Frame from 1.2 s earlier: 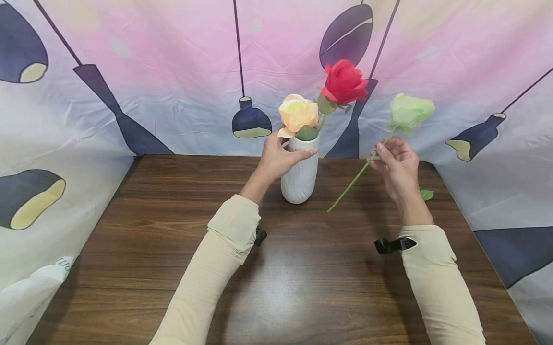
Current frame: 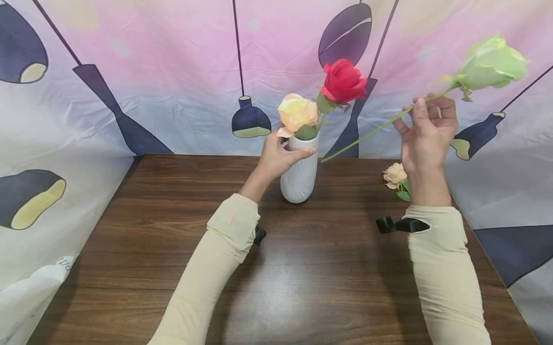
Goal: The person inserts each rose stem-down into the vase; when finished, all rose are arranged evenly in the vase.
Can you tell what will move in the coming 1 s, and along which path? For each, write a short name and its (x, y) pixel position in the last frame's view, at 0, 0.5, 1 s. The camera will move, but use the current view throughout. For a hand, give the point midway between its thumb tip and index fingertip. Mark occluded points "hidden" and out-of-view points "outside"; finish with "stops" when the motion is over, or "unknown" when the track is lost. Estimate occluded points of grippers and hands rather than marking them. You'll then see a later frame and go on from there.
light green rose: (490, 65) (522, 49) (526, 45)
right hand: (415, 97) (435, 78) (440, 71)

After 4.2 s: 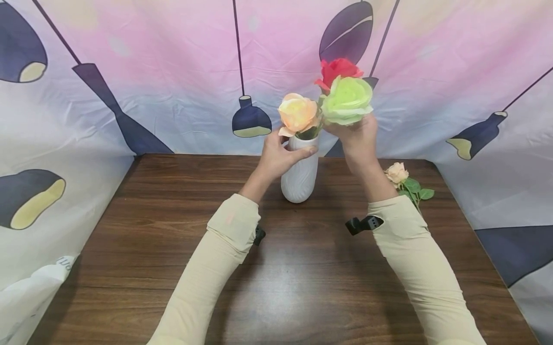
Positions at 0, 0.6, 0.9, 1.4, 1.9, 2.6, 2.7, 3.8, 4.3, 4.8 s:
light green rose: (347, 102) (322, 107) (328, 109) (325, 119) stops
right hand: (322, 108) (309, 115) (312, 115) (319, 125) (337, 136) (380, 171) (394, 175) (415, 199) (413, 203) (409, 205)

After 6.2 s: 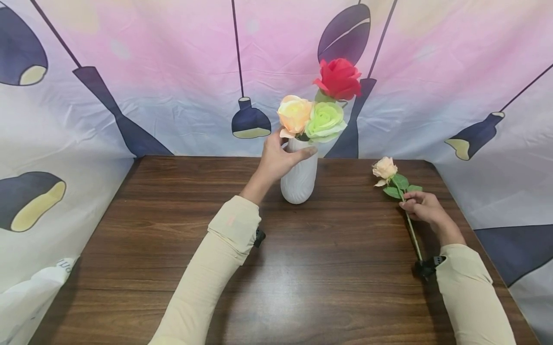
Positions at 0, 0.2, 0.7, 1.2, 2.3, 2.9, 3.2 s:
peach rose with green leaves: (385, 171) (387, 166) (397, 156) (402, 150) (417, 134) (432, 127) (441, 124)
right hand: (395, 201) (394, 198) (391, 194) (387, 190) (386, 172) (387, 164) (390, 159)

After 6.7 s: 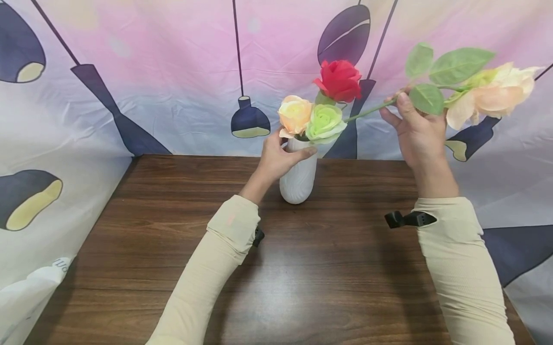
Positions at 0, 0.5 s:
peach rose with green leaves: (494, 93) (501, 68)
right hand: (395, 92) (393, 77)

